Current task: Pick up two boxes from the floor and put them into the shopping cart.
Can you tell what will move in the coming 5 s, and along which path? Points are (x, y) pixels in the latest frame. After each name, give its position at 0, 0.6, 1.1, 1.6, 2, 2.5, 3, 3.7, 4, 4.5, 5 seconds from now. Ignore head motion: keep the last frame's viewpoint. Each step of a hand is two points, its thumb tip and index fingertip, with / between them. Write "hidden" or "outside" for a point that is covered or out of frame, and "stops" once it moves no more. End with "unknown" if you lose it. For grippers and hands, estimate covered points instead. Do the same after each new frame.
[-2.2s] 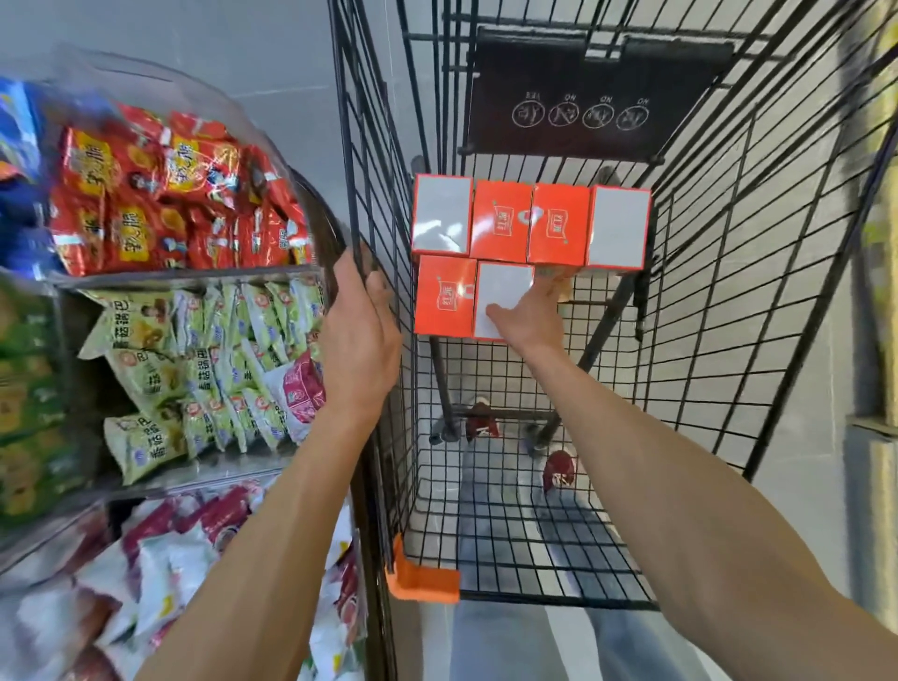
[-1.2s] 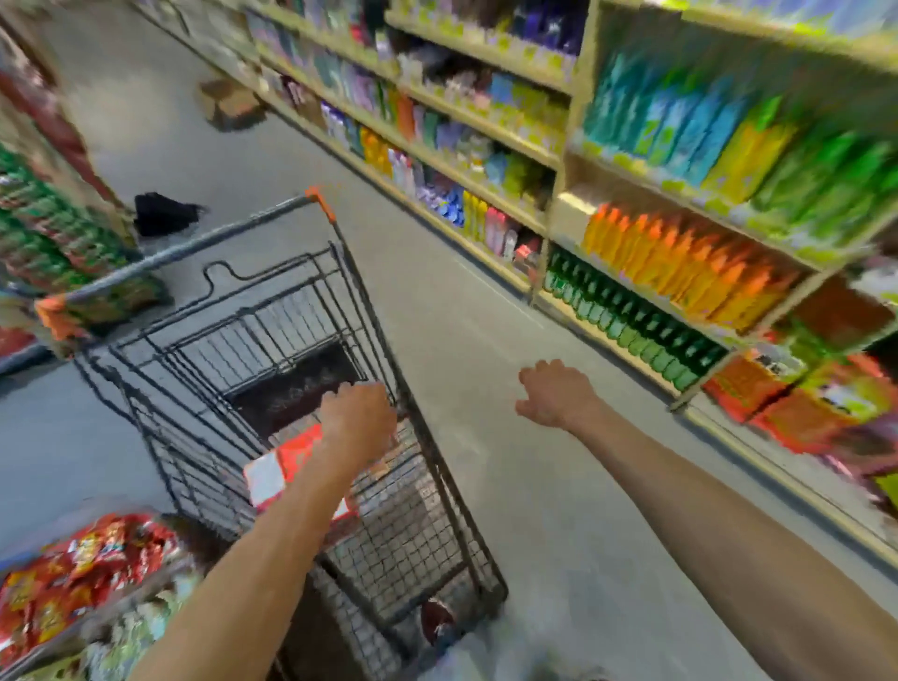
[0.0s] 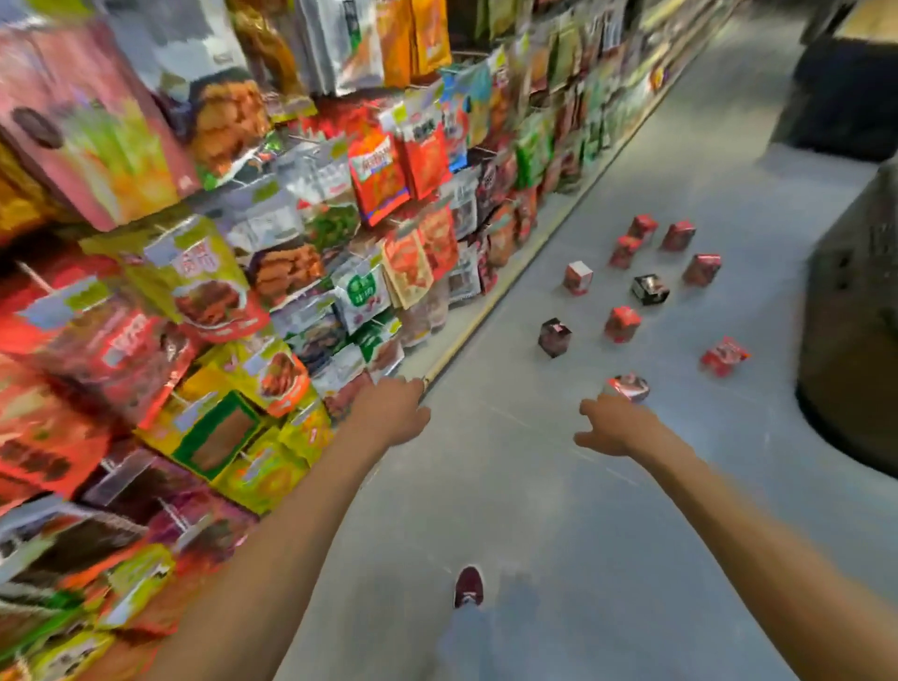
black food box: (554, 337) (554, 337) (554, 337) (554, 337) (554, 337) (558, 340) (573, 345) (592, 325) (617, 283) (660, 209) (696, 202)
red food box: (629, 388) (629, 388) (629, 388) (629, 388) (629, 388) (627, 384) (627, 391) (641, 373) (657, 341) (734, 249) (775, 293)
left hand: (426, 404)/(415, 390) (542, 292)/(542, 285) (585, 254)/(579, 251) (574, 261)/(574, 260) (557, 303)/(565, 301) (549, 337)/(567, 330) (567, 346)/(577, 334) (591, 330)/(592, 316) (617, 286)/(617, 272) (666, 206)/(669, 187) (696, 197)/(709, 185)
right hand: (574, 435)/(585, 409) (663, 341)/(676, 335) (683, 295)/(692, 295) (651, 294)/(661, 299) (620, 340)/(629, 346) (620, 370)/(633, 374) (620, 366)/(641, 392) (632, 350)/(664, 369) (649, 313)/(685, 335) (718, 213)/(773, 233) (749, 239)/(817, 282)

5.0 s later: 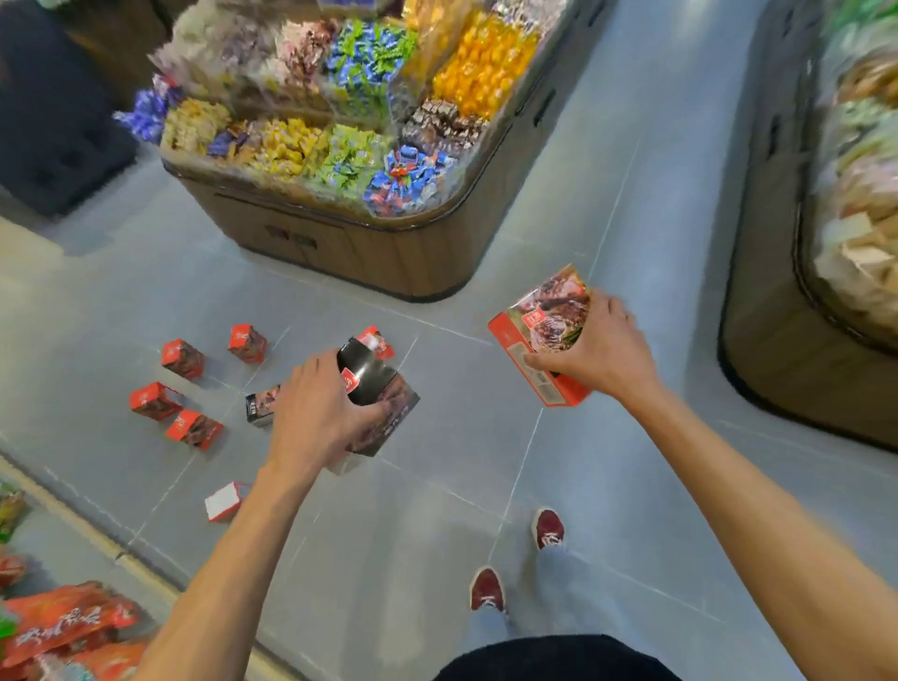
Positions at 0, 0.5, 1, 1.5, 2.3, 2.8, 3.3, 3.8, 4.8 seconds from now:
black food box: (373, 396) (762, 352) outside outside outside outside outside outside outside
red food box: (546, 336) outside outside outside hidden hidden outside outside outside
left hand: (391, 401)/(350, 373) (808, 369)/(762, 295) outside outside outside outside outside outside outside
right hand: (520, 355)/(582, 301) outside outside outside unknown

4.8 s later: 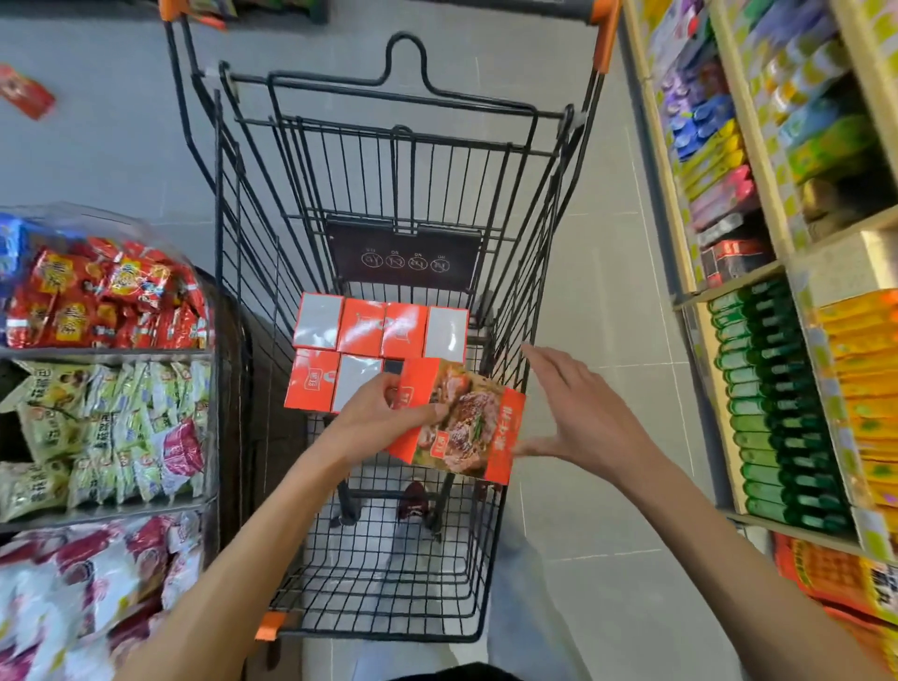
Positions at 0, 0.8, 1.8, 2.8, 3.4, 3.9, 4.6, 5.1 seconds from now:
red food box: (457, 420) (445, 392) (444, 386) (470, 462) hidden hidden hidden hidden
left hand: (443, 409)/(416, 384) (476, 401)/(424, 382) (465, 395)/(420, 376) (552, 399)/(557, 352) outside outside unknown
right hand: (507, 458)/(523, 345) (520, 278)/(518, 289) (523, 288)/(519, 293) (720, 503)/(746, 485) outside unknown

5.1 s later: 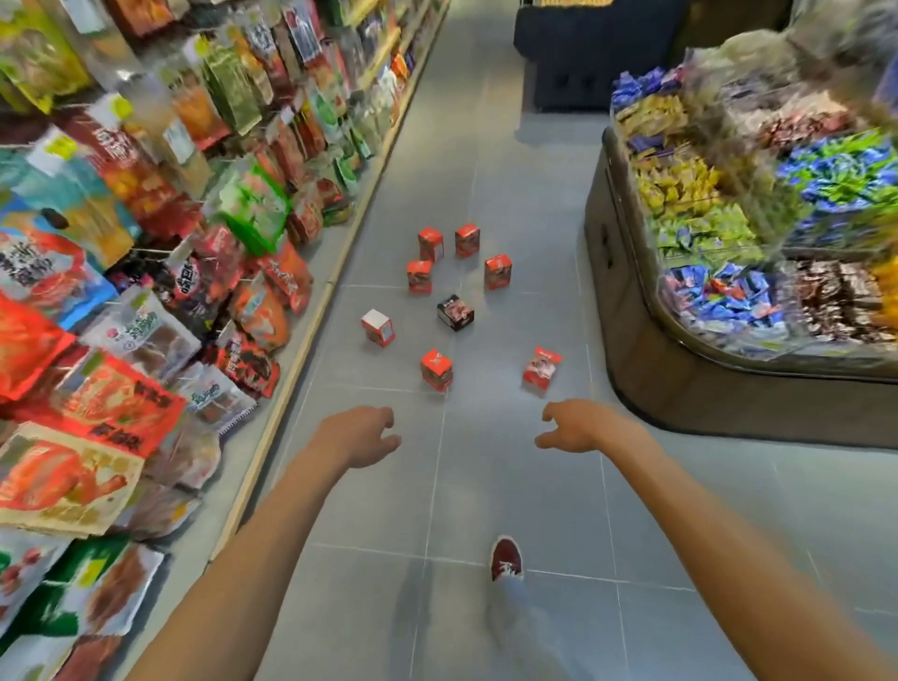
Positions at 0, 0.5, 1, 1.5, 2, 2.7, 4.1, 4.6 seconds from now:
red food box: (436, 369) (436, 369) (436, 369) (436, 369) (436, 369) (435, 366) (475, 334) (437, 277)
red food box: (542, 369) (542, 369) (542, 369) (542, 369) (542, 369) (540, 372) (533, 363) (504, 286)
left hand: (399, 434)/(389, 420) (440, 336)/(432, 334) (444, 301)/(437, 304) (455, 305)/(448, 313) (450, 340)/(445, 346) (449, 353)/(424, 363) (485, 332)/(463, 320) (450, 264)/(417, 261)
right hand: (534, 438)/(545, 413) (562, 322)/(567, 316) (548, 293)/(554, 291) (532, 287)/(529, 285) (536, 331)/(534, 329) (529, 343)/(525, 341) (540, 361)/(519, 342) (501, 279)/(488, 248)

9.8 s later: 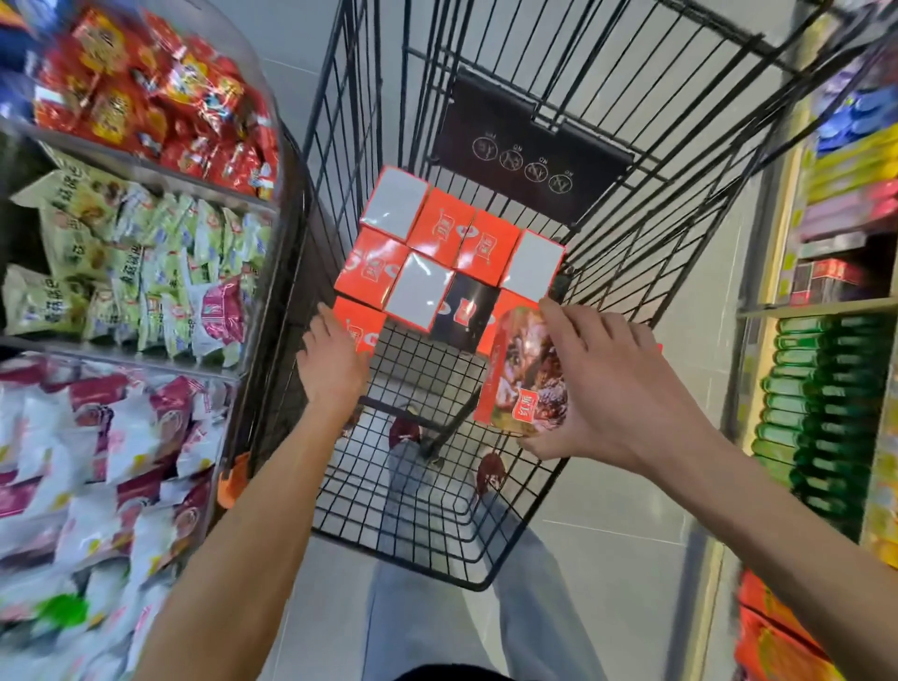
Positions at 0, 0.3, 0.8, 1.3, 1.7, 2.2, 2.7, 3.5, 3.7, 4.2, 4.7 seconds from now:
red food box: (533, 375) (523, 378) (463, 397) (420, 378) (396, 344) (399, 344) (403, 357) (403, 357) hidden hidden hidden
left hand: (371, 352)/(316, 313) (403, 342)/(400, 336) (468, 398)/(436, 362) (442, 380)/(375, 346) (428, 363)/(371, 338) (429, 364)/(378, 320) (409, 343)/(391, 320) (767, 523)/(792, 473) outside outside outside
right hand: (519, 450)/(544, 304) (506, 459)/(541, 310) (450, 480)/(488, 324) (644, 335)/(691, 322) (609, 329)/(605, 332) (600, 332)/(600, 327) (584, 355)/(603, 361) outside outside outside outside

